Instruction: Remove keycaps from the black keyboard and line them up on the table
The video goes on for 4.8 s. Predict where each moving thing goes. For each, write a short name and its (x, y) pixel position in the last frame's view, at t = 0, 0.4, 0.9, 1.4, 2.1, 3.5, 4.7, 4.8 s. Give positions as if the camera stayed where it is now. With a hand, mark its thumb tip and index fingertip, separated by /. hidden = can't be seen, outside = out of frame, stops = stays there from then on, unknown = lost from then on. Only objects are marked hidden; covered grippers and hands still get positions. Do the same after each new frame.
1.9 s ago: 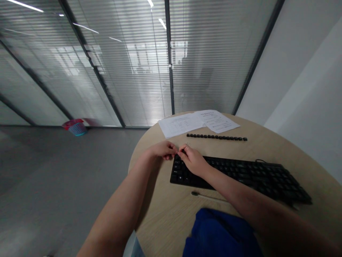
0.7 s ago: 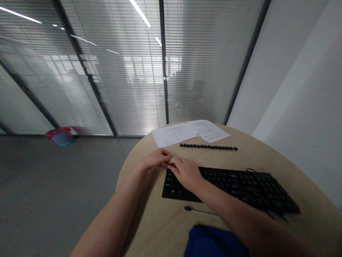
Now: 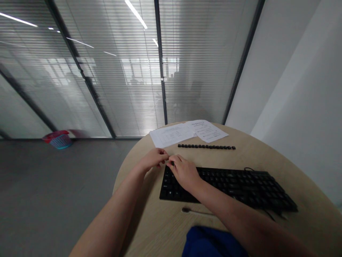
wire keycap puller with black handle: (173, 163) (178, 157) (182, 155) (183, 154) (188, 152) (186, 153) (190, 150) (190, 151)
black keycap: (166, 162) (169, 156) (165, 152) (166, 149) (167, 152) (166, 148) (174, 148) (175, 148)
left hand: (168, 159)/(167, 160) (170, 156)/(168, 158) (166, 153)/(164, 156) (168, 153)/(166, 155) (166, 154)/(170, 150) (166, 150)/(167, 148) (174, 150)/(175, 148) (174, 150)/(175, 148)
right hand: (169, 164)/(169, 164) (176, 158)/(174, 157) (179, 155)/(178, 155) (180, 154)/(179, 155) (187, 148)/(185, 151) (186, 149)/(184, 152) (191, 145)/(190, 149) (191, 145)/(190, 149)

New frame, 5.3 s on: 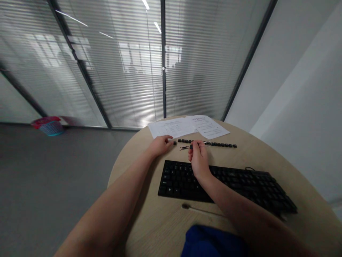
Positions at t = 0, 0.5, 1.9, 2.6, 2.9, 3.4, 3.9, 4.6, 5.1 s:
wire keycap puller with black handle: (192, 146) hidden (180, 156) (174, 160) (177, 159) (185, 152) (185, 151) (189, 149) (198, 142)
black keycap: hidden hidden hidden hidden hidden (174, 157) (174, 154) (171, 149) (174, 150)
left hand: (172, 143)/(172, 139) (173, 150)/(170, 154) (174, 164)/(169, 164) (171, 165)/(169, 164) (173, 164)/(170, 164) (173, 155)/(173, 157) (175, 155)/(177, 153) (172, 150)/(172, 147) (175, 153)/(176, 148)

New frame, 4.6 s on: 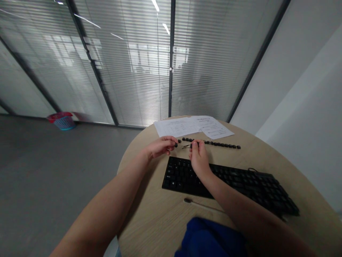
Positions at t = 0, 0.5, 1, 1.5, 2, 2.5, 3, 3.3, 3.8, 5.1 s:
wire keycap puller with black handle: (192, 146) (202, 140) (215, 129) (227, 124) (224, 126) (224, 125) (224, 126) (222, 126) (223, 124) (189, 154)
black keycap: (176, 145) (178, 146) (181, 148) (184, 142) stops
left hand: (176, 146)/(177, 144) (179, 149)/(180, 145) (181, 152)/(184, 151) (182, 144)/(184, 144) (180, 143)/(182, 141) (182, 142)/(183, 140) (182, 142)/(184, 141) (182, 142)/(183, 141) (173, 126)/(172, 127) (178, 160)/(177, 160)
right hand: (195, 142)/(192, 143) (205, 134)/(203, 138) (222, 123)/(218, 127) (234, 118)/(228, 123) (231, 119)/(226, 124) (231, 119)/(226, 124) (231, 119)/(225, 124) (230, 119)/(224, 125) (228, 119)/(225, 123) (184, 152)/(185, 156)

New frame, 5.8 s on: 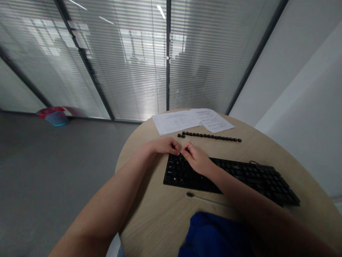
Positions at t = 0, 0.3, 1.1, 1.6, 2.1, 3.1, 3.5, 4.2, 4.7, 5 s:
wire keycap puller with black handle: (186, 150) (187, 151) (192, 145) (190, 147) (191, 145) (201, 138) (198, 138) (186, 144) (186, 145) (190, 143)
left hand: (178, 155)/(177, 155) (178, 154)/(178, 155) (182, 144)/(180, 147) (181, 144)/(178, 146) (180, 142)/(179, 144) (182, 146)/(179, 149) (180, 144)/(177, 147) (168, 136)/(169, 141) (171, 135)/(170, 141) (172, 137)/(170, 142)
right hand: (182, 152)/(183, 153) (182, 153)/(183, 154) (188, 147)/(187, 147) (186, 148)/(184, 149) (187, 146)/(185, 146) (200, 137)/(198, 143) (198, 140)/(196, 144) (180, 148)/(179, 147) (180, 149)/(180, 148) (186, 146)/(184, 146)

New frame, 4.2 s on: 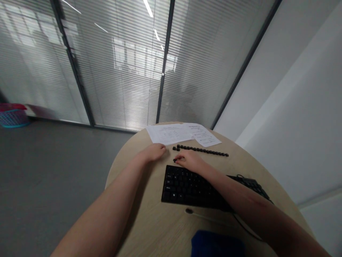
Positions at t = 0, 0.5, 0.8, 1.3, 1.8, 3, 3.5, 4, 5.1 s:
wire keycap puller with black handle: (183, 158) (183, 158) (186, 157) hidden hidden hidden hidden (199, 143) (194, 161)
black keycap: (175, 160) (175, 161) (176, 160) (176, 160) (184, 154) (184, 153) (182, 150) stops
left hand: (165, 149)/(165, 154) (168, 148)/(166, 154) (169, 150)/(165, 155) (169, 151)/(165, 156) (168, 151)/(165, 155) (168, 153)/(167, 156) (168, 153)/(167, 155) (168, 153)/(168, 156) (177, 161)/(170, 163)
right hand: (177, 162)/(175, 160) (177, 163)/(176, 162) (182, 160)/(180, 160) (177, 162)/(175, 160) (187, 157)/(184, 155) (185, 155)/(184, 154) (183, 152)/(182, 151) (197, 139)/(194, 142) (192, 158)/(191, 162)

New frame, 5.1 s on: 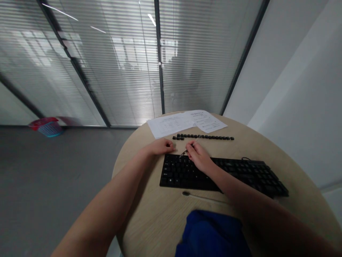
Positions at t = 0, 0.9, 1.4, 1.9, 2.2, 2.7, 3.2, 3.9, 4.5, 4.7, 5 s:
wire keycap puller with black handle: (190, 148) (188, 148) (183, 154) (193, 146) (193, 146) (189, 149) (192, 148) (193, 149) hidden hidden hidden
black keycap: hidden hidden hidden (183, 153) (183, 148) (181, 146) (177, 143) (184, 146) (187, 142) stops
left hand: (175, 149)/(169, 152) (177, 147)/(173, 152) (176, 148)/(172, 152) (177, 147)/(172, 151) (180, 144)/(174, 149) (181, 147)/(178, 149) (178, 143)/(175, 145) (183, 147)/(182, 148) (178, 150)/(173, 154) (177, 149)/(171, 152) (177, 148)/(170, 151)
right hand: (187, 145)/(187, 149) (184, 149)/(184, 152) (180, 157)/(180, 158) (189, 147)/(188, 148) (190, 147)/(188, 147) (185, 150)/(184, 151) (189, 146)/(188, 151) (185, 150)/(185, 145) (187, 144)/(187, 142) stops

